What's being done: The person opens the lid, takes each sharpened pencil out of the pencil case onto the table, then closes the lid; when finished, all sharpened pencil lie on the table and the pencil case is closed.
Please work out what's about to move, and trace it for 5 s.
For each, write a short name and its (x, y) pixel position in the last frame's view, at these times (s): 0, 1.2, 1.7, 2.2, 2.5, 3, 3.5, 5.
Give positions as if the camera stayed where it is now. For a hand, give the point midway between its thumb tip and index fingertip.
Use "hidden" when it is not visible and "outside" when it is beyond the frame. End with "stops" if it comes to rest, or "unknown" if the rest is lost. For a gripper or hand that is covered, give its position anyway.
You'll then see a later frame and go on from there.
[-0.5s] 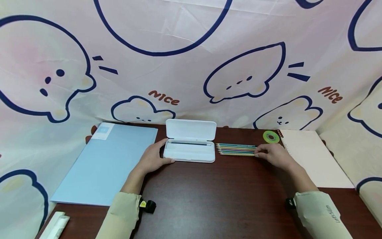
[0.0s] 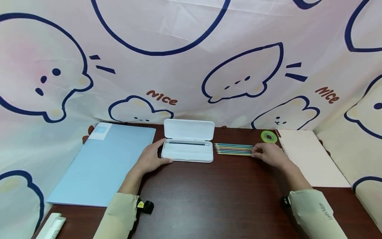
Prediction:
dark teal sharpened pencil: (187, 143) (187, 143) (187, 143) (187, 143) (187, 143) (187, 143) (187, 143) (199, 140)
right hand: (249, 155) (240, 149) (224, 143) (205, 141) (199, 142) (195, 145) (195, 145) (212, 142)

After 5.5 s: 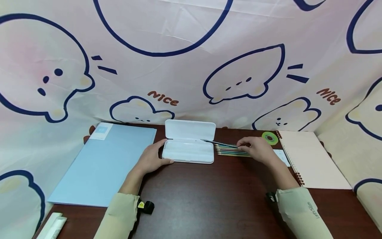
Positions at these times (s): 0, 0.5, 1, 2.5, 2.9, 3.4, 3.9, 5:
dark teal sharpened pencil: (222, 144) (233, 154) (239, 157) (239, 158) (239, 158) (239, 158) hidden hidden
right hand: (234, 147) (247, 157) (252, 159) (222, 131) (209, 126) (207, 135) (205, 147) (202, 149)

